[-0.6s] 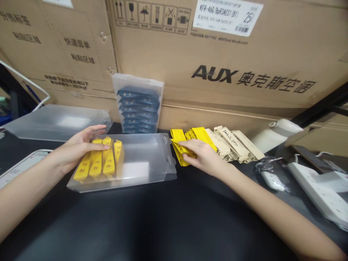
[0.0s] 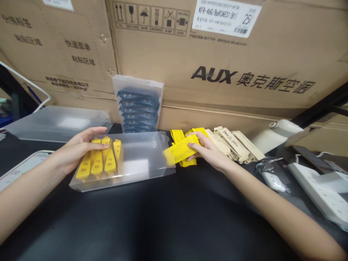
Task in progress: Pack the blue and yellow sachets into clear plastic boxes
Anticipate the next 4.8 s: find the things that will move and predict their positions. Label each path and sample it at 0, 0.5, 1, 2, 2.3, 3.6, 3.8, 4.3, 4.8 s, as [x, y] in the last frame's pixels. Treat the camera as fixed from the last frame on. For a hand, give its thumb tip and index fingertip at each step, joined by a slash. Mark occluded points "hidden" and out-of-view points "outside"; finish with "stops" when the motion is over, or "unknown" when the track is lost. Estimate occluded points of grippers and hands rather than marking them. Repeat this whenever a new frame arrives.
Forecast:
clear plastic box: [125, 160] [125, 161] [125, 163] [153, 192] [145, 195] [161, 187] [163, 188] [145, 179] [136, 173]
yellow sachet: [182, 150] [181, 145] [181, 164] [159, 178] [156, 181] [148, 169] [151, 168] [135, 159] [135, 159]
left hand: [112, 146]/[108, 129] [113, 147]/[110, 131] [113, 147]/[111, 131] [101, 185]/[101, 158] [88, 236]/[84, 196] [128, 209]/[121, 174] [128, 209]/[124, 176] [106, 179]/[107, 167] [117, 153]/[122, 139]
right hand: [189, 143]/[187, 138] [186, 146]/[181, 143] [194, 164]/[182, 154] [185, 209]/[176, 184] [194, 239]/[191, 198] [152, 211]/[155, 188] [164, 198]/[156, 183] [205, 165]/[202, 167] [175, 167]/[175, 151]

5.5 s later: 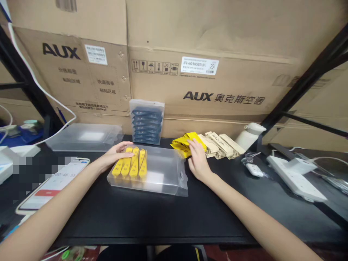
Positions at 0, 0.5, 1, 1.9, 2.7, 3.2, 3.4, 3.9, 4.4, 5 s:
clear plastic box: [148, 170] [146, 164] [146, 165] [162, 183] [163, 186] [142, 171] [141, 171] [139, 163] stops
yellow sachet: [184, 142] [192, 152] [174, 160] [160, 171] [161, 176] [143, 156] stops
yellow sachet: hidden [178, 147] [178, 147] [178, 147] [178, 147] [181, 148] [182, 152] [183, 161] [187, 154] [185, 162]
left hand: [135, 153]/[134, 145] [133, 149]/[131, 144] [134, 149]/[131, 144] [147, 161]/[146, 155] [147, 162]/[146, 156] [132, 150]/[132, 141] [132, 150]/[131, 140] [130, 146]/[127, 138] stops
right hand: [190, 155]/[185, 142] [197, 150]/[198, 146] [183, 160]/[189, 163] [173, 192]/[164, 180] [171, 181]/[163, 165] [187, 160]/[184, 151] [186, 160]/[184, 154] [186, 167]/[182, 158] [193, 153]/[188, 153] [189, 162]/[183, 159]

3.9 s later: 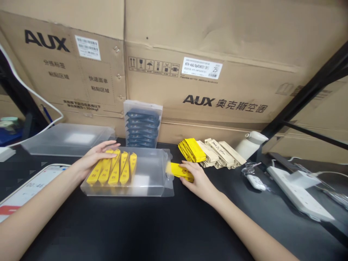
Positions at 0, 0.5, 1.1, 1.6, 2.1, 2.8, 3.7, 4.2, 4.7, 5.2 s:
clear plastic box: [129, 172] [130, 172] [130, 172] [133, 174] [148, 185] [158, 191] [144, 179] [146, 181] [146, 180] [145, 178]
yellow sachet: [180, 172] [184, 164] [182, 173] [179, 172] [167, 180] [165, 185] [150, 178] stops
yellow sachet: hidden hidden hidden hidden hidden [196, 149] [198, 149] [198, 145] [204, 157] [191, 173]
left hand: [120, 153]/[118, 143] [118, 154]/[118, 142] [119, 154]/[118, 143] [121, 155]/[120, 145] [133, 161]/[133, 153] [141, 167]/[141, 160] [131, 158]/[131, 149] stops
right hand: [182, 177]/[178, 167] [190, 162]/[185, 162] [186, 174]/[180, 168] [188, 186]/[181, 168] [175, 187]/[166, 172] [169, 211]/[167, 186] [194, 156]/[196, 150] [201, 154]/[200, 148] [206, 151]/[206, 157] [192, 164]/[193, 169]

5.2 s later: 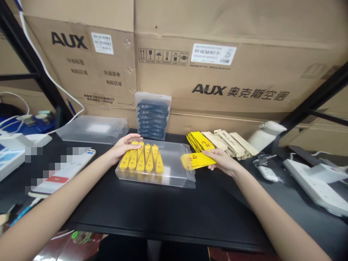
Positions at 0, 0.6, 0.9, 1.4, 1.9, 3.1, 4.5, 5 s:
clear plastic box: [156, 163] [156, 162] [157, 163] [165, 176] [155, 161] [154, 161] [167, 174] [162, 177]
yellow sachet: [198, 160] [183, 161] [178, 157] [170, 166] [163, 155] stops
yellow sachet: [202, 141] [202, 141] [202, 141] [202, 141] [202, 141] [207, 150] [179, 174] [176, 177]
left hand: [142, 146]/[141, 137] [142, 146]/[140, 138] [143, 146]/[141, 139] [151, 154]/[150, 147] [145, 144]/[139, 137] [145, 145]/[139, 138] [152, 154]/[150, 149] [150, 152]/[149, 146]
right hand: [200, 153]/[201, 158] [196, 161]/[189, 159] [187, 161]/[180, 159] [176, 183]/[170, 177] [198, 153]/[195, 153] [218, 144]/[215, 139] [180, 174]/[177, 152] [182, 172]/[175, 160]

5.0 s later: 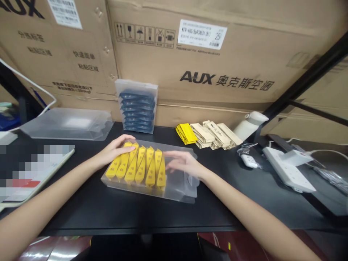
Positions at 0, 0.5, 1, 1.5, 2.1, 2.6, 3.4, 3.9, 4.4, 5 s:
clear plastic box: [150, 170] [140, 155] [140, 156] [140, 156] [140, 153] [139, 154] [145, 163] [137, 153] stops
yellow sachet: [161, 172] [153, 156] stops
yellow sachet: [188, 133] [188, 130] [187, 131] [196, 131] [184, 149] [173, 161] [160, 158] [155, 150] stops
yellow sachet: hidden hidden hidden hidden [187, 133] [187, 133] [187, 133] [187, 133] [184, 142] [182, 148]
left hand: [136, 146]/[135, 140] [127, 138]/[125, 133] [127, 138]/[125, 133] [127, 138]/[125, 133] [125, 137]/[122, 132] [126, 138]/[123, 132] [131, 143]/[130, 137] [124, 137]/[122, 131] stops
right hand: [170, 165]/[162, 153] [194, 143]/[188, 142] [194, 144]/[187, 138] [200, 135]/[200, 127] [185, 144]/[188, 141] [177, 154]/[177, 154] [170, 171]/[163, 164] [184, 149]/[182, 148] [180, 151]/[181, 141] [184, 140]/[181, 143]

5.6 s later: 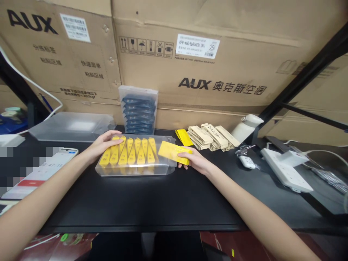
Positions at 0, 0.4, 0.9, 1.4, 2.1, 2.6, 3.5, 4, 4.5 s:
yellow sachet: [175, 153] [174, 150] [173, 153] [169, 151] [163, 161] [159, 159] stops
yellow sachet: [184, 137] [184, 137] [184, 137] [184, 137] [184, 137] [183, 137] [180, 148] [177, 152] [175, 151]
right hand: [177, 154]/[174, 151] [178, 155]/[177, 148] [171, 164]/[176, 154] [173, 158]/[177, 155] [178, 175]/[165, 165] [183, 150]/[183, 141] [180, 154]/[178, 143] [182, 146]/[181, 147] [177, 150]/[179, 148]

